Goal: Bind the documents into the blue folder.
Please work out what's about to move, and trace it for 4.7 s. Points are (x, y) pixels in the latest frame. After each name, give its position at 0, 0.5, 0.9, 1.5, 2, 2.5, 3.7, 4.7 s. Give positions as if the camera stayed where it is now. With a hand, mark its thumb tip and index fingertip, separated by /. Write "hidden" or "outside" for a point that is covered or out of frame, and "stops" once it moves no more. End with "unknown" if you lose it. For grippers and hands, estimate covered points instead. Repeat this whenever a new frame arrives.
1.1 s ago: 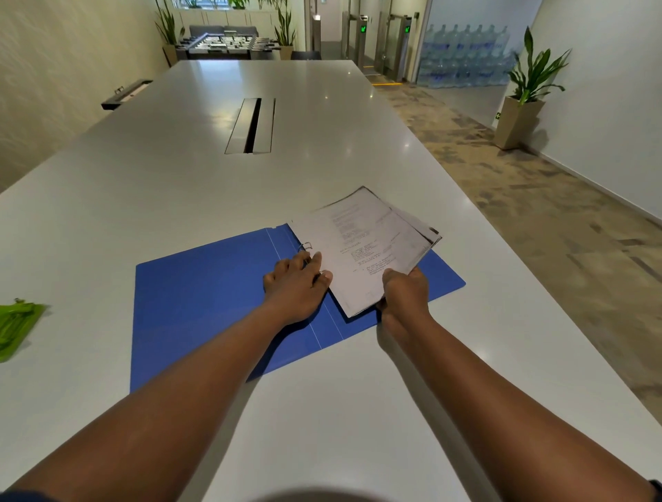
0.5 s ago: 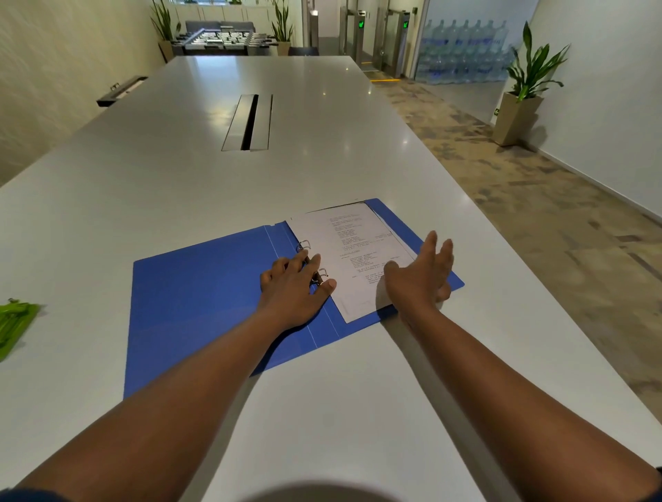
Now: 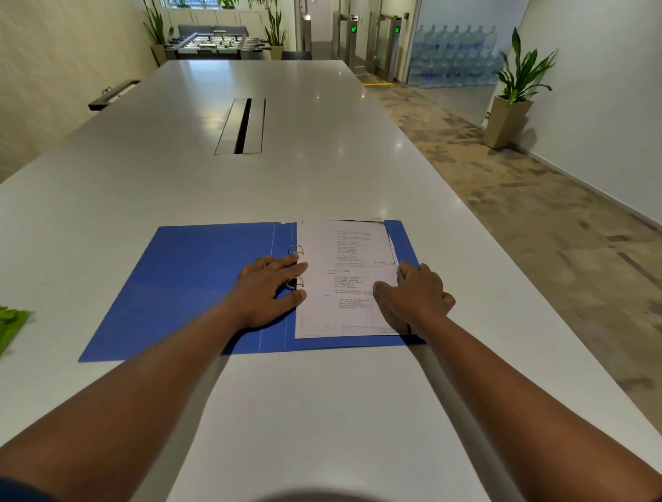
blue ring binder folder: (259, 287) (261, 289) (263, 290) (270, 291) (263, 286) (313, 278) (351, 278) (272, 279)
left hand: (303, 291)/(301, 263) (285, 267)/(279, 255) (210, 279)/(161, 282) (190, 298)/(119, 304) (130, 234)/(99, 220) (274, 150)/(279, 174) (321, 283)/(297, 272) (227, 270)/(202, 239)
right hand: (379, 283)/(395, 280) (381, 283)/(396, 284) (379, 279)/(396, 285) (384, 276)/(401, 287) (391, 271)/(404, 283) (402, 260)/(406, 280) (388, 296)/(408, 284) (319, 272)/(332, 267)

